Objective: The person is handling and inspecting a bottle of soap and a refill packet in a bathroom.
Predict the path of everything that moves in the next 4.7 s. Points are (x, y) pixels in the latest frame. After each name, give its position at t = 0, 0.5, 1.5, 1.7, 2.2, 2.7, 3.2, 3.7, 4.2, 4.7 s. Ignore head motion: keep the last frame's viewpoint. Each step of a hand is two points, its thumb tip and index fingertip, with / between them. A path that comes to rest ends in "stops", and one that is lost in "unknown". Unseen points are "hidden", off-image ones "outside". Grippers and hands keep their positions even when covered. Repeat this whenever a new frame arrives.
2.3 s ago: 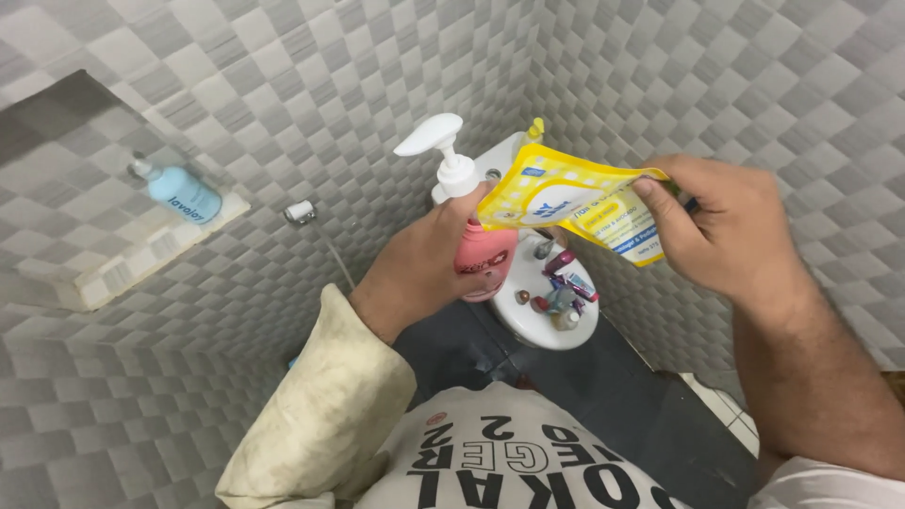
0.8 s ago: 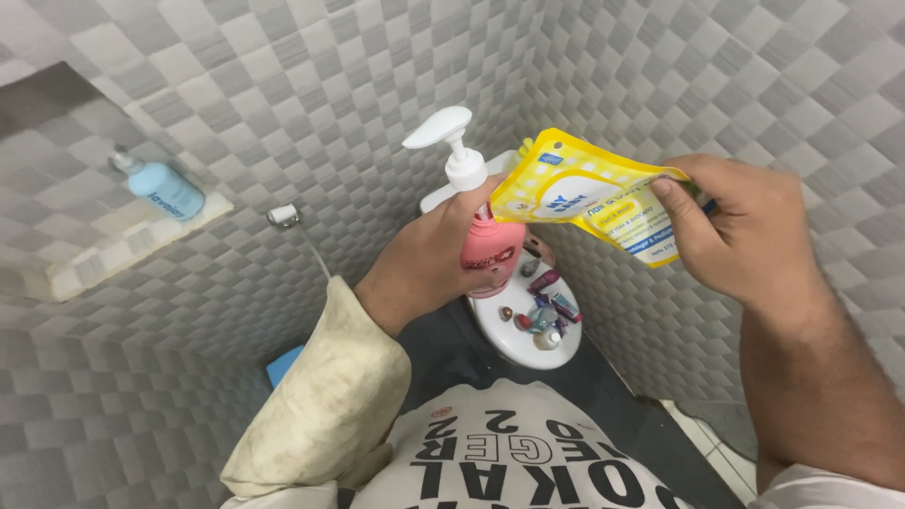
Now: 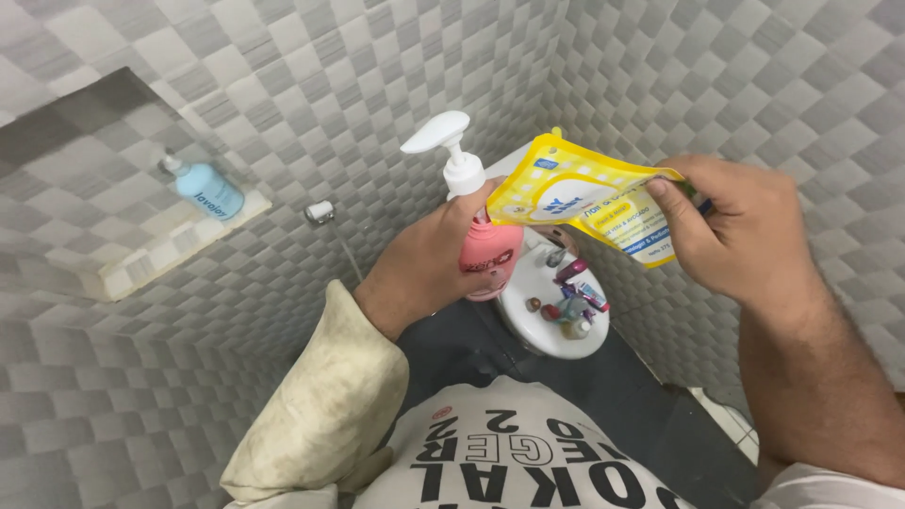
pink soap bottle with white pump: (486, 242) (458, 257) (522, 232) (537, 232) (530, 238) (491, 245) (490, 232) (500, 233) (491, 243) (490, 256)
yellow My Baby refill pouch: (591, 194) (561, 213) (627, 187) (642, 186) (636, 187) (600, 198) (619, 166) (637, 214) (598, 238) (584, 226)
left hand: (497, 281)/(499, 182) (461, 299)/(467, 198) (530, 273)/(531, 173) (542, 274)/(546, 175) (540, 278)/(536, 182) (492, 289)/(496, 187) (498, 278)/(501, 177) (509, 279)/(506, 180) (499, 288)/(496, 188) (500, 296)/(495, 198)
right hand: (659, 178)/(650, 182) (626, 201)/(619, 206) (701, 165)/(688, 169) (716, 161)/(704, 167) (713, 167)/(701, 172) (671, 185)/(662, 194) (672, 177)/(665, 167) (608, 279)/(595, 234) (581, 308)/(575, 261) (588, 282)/(606, 246)

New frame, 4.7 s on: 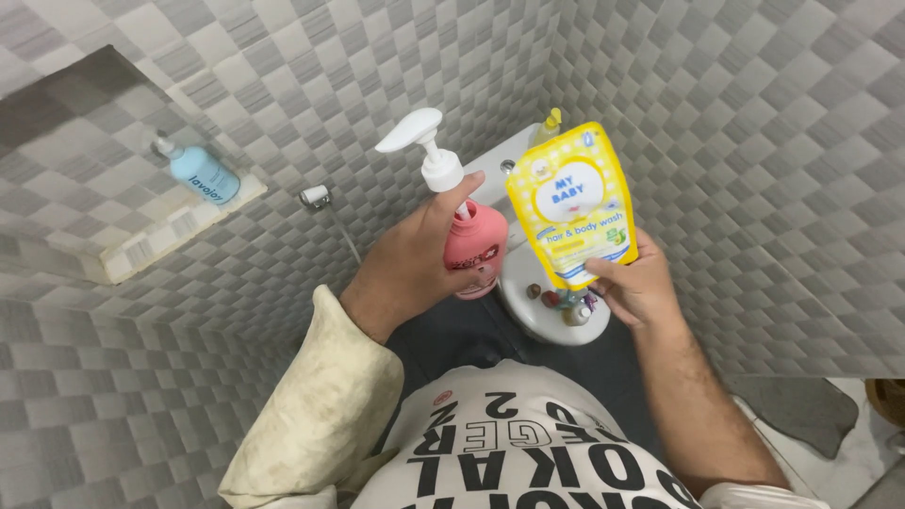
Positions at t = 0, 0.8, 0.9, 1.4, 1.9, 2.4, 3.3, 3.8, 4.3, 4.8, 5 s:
pink soap bottle with white pump: (472, 235) (485, 235) (484, 235) (454, 235) (449, 240) (487, 234) (469, 246) (426, 264) (441, 260) (495, 245) (502, 242)
yellow My Baby refill pouch: (574, 206) (599, 197) (600, 191) (573, 195) (564, 201) (604, 188) (584, 197) (537, 226) (553, 222) (612, 200) (620, 196)
left hand: (483, 276)/(476, 176) (494, 280)/(494, 172) (494, 279)/(489, 171) (462, 278)/(456, 164) (460, 284)/(450, 171) (496, 282)/(485, 168) (479, 285)/(468, 179) (437, 305)/(427, 202) (446, 301)/(443, 197) (506, 286)/(498, 179) (509, 281)/(506, 177)
right hand: (577, 263)/(597, 227) (625, 222)/(698, 184) (628, 214)/(697, 181) (615, 215)/(683, 192) (607, 224)/(671, 207) (646, 202)/(713, 181) (627, 212)/(690, 195) (575, 243)/(636, 229) (594, 235)/(654, 221) (655, 214)/(721, 198) (664, 208)/(730, 189)

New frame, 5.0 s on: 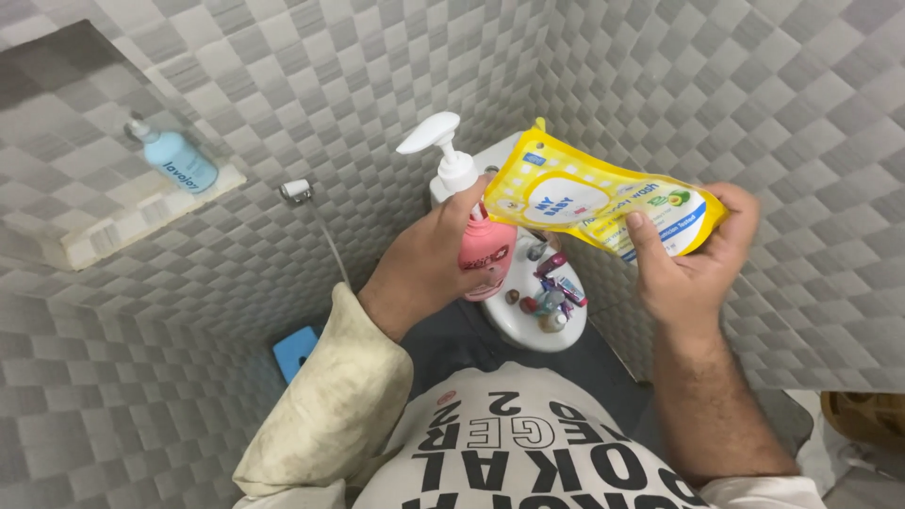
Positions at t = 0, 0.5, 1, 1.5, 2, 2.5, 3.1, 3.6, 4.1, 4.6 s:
pink soap bottle with white pump: (482, 242) (448, 239) (436, 242) (470, 233) (459, 227) (436, 226) (466, 231) (471, 239) (446, 243) (460, 239)
yellow My Baby refill pouch: (597, 201) (561, 201) (544, 207) (579, 191) (570, 181) (547, 188) (575, 190) (580, 198) (558, 206) (572, 198)
left hand: (487, 280)/(488, 178) (454, 277)/(453, 176) (442, 280)/(442, 179) (475, 272)/(477, 168) (468, 267)/(462, 160) (440, 270)/(440, 161) (468, 273)/(469, 167) (475, 279)/(473, 175) (450, 284)/(452, 178) (463, 280)/(466, 176)
right hand: (638, 215)/(699, 198) (600, 214)/(657, 200) (582, 220)/(637, 209) (619, 203)/(676, 188) (609, 195)/(667, 178) (586, 205)/(643, 195) (614, 203)/(672, 192) (620, 211)/(677, 199) (597, 219)/(654, 213) (611, 213)/(669, 200)

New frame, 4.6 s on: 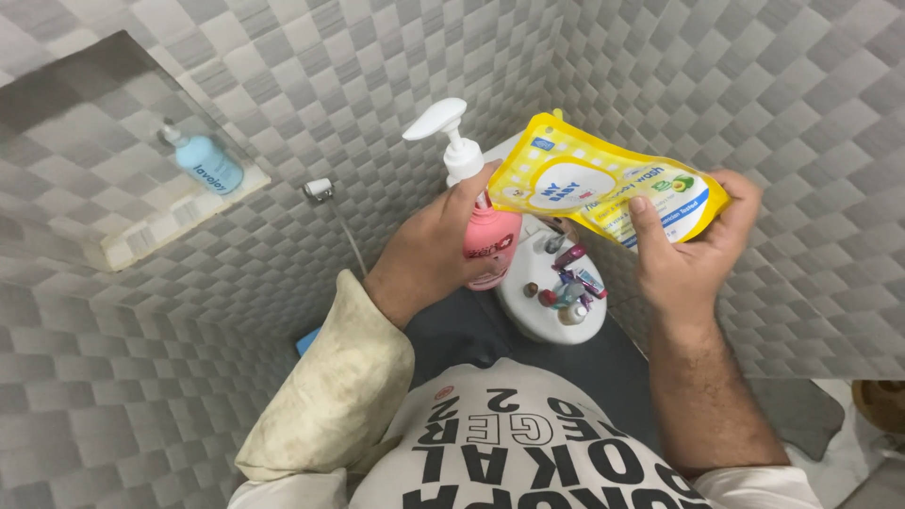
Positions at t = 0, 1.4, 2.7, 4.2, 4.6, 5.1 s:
pink soap bottle with white pump: (488, 230) (479, 227) (478, 227) (489, 222) (471, 220) (496, 217)
yellow My Baby refill pouch: (601, 187) (589, 185) (593, 184) (601, 178) (580, 178) (606, 169)
left hand: (491, 272)/(493, 168) (484, 269)/(483, 163) (481, 265)/(485, 168) (494, 263)/(497, 162) (474, 256)/(476, 154) (501, 254)/(498, 150)
right hand: (641, 200)/(701, 186) (630, 198)/(689, 187) (633, 200)/(692, 190) (640, 191)/(698, 180) (619, 197)/(674, 185) (646, 185)/(703, 173)

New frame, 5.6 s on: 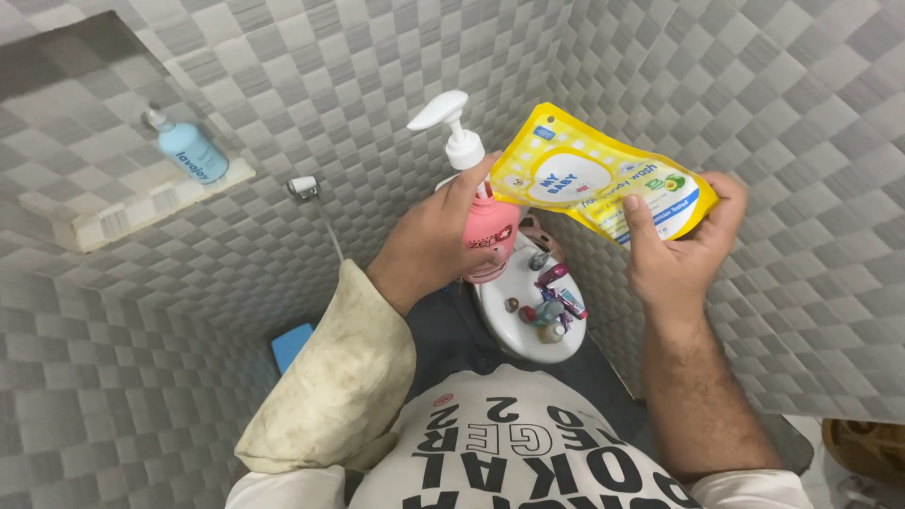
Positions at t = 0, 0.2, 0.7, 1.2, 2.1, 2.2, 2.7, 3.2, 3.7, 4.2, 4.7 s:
pink soap bottle with white pump: (488, 222) (480, 223) (442, 226) (436, 227) (482, 219) (474, 220) (444, 221) (461, 219) (488, 217) (461, 222) (438, 220)
yellow My Baby refill pouch: (598, 180) (590, 181) (545, 192) (539, 197) (590, 176) (582, 177) (551, 185) (568, 181) (598, 175) (566, 183) (543, 186)
left hand: (495, 263)/(493, 158) (488, 264)/(489, 160) (443, 264)/(451, 165) (440, 268)/(446, 167) (487, 262)/(489, 156) (479, 261)/(485, 155) (446, 261)/(455, 159) (467, 257)/(472, 156) (492, 259)/(497, 154) (467, 263)/(468, 159) (444, 261)/(447, 159)
right hand: (634, 199)/(691, 188) (625, 199)/(681, 188) (580, 215)/(632, 212) (573, 216)/(625, 214) (627, 195)/(684, 185) (618, 195)/(675, 189) (587, 205)/(640, 202) (604, 199)/(657, 198) (635, 194)/(690, 189) (601, 200)/(652, 197) (577, 204)/(628, 201)

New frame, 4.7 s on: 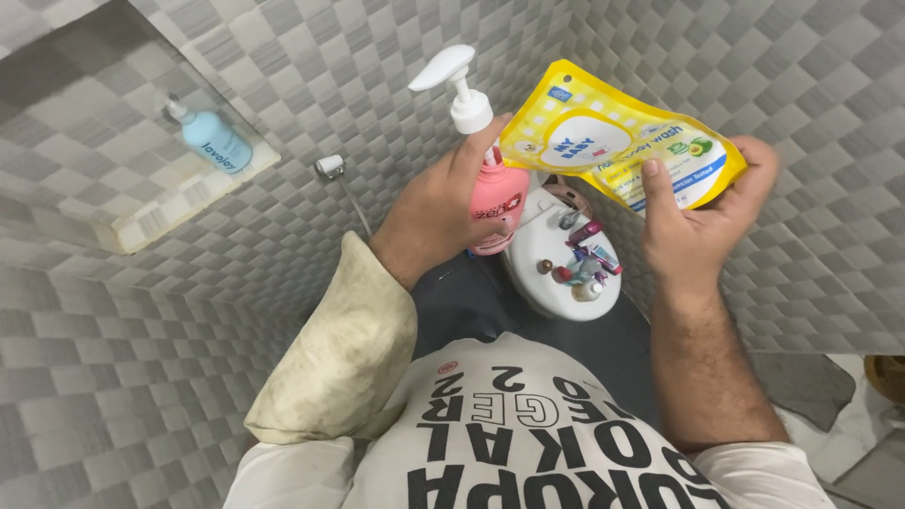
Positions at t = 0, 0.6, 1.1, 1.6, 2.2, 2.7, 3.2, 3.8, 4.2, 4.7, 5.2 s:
pink soap bottle with white pump: (495, 191) (541, 188) (544, 198) (513, 210) (525, 202) (547, 203) (521, 210) (511, 209) (538, 206) (549, 210) (515, 219)
yellow My Baby refill pouch: (614, 143) (666, 131) (672, 145) (638, 161) (649, 150) (675, 147) (644, 159) (634, 160) (664, 152) (678, 157) (638, 170)
left hand: (502, 233)/(502, 124) (547, 228)/(548, 117) (551, 244)/(553, 128) (515, 253)/(523, 141) (528, 246)/(532, 132) (554, 246)/(556, 135) (530, 255)/(529, 141) (519, 251)/(521, 141) (543, 249)/(546, 136) (553, 250)/(560, 141) (523, 254)/(523, 154)
right hand: (655, 159)/(718, 152) (711, 146)/(780, 135) (719, 161)/(787, 154) (682, 179)/(750, 175) (691, 165)/(761, 158) (721, 161)/(792, 152) (689, 177)/(754, 169) (676, 178)/(741, 171) (711, 168)/(780, 159) (725, 172)/(796, 163) (683, 189)/(749, 184)

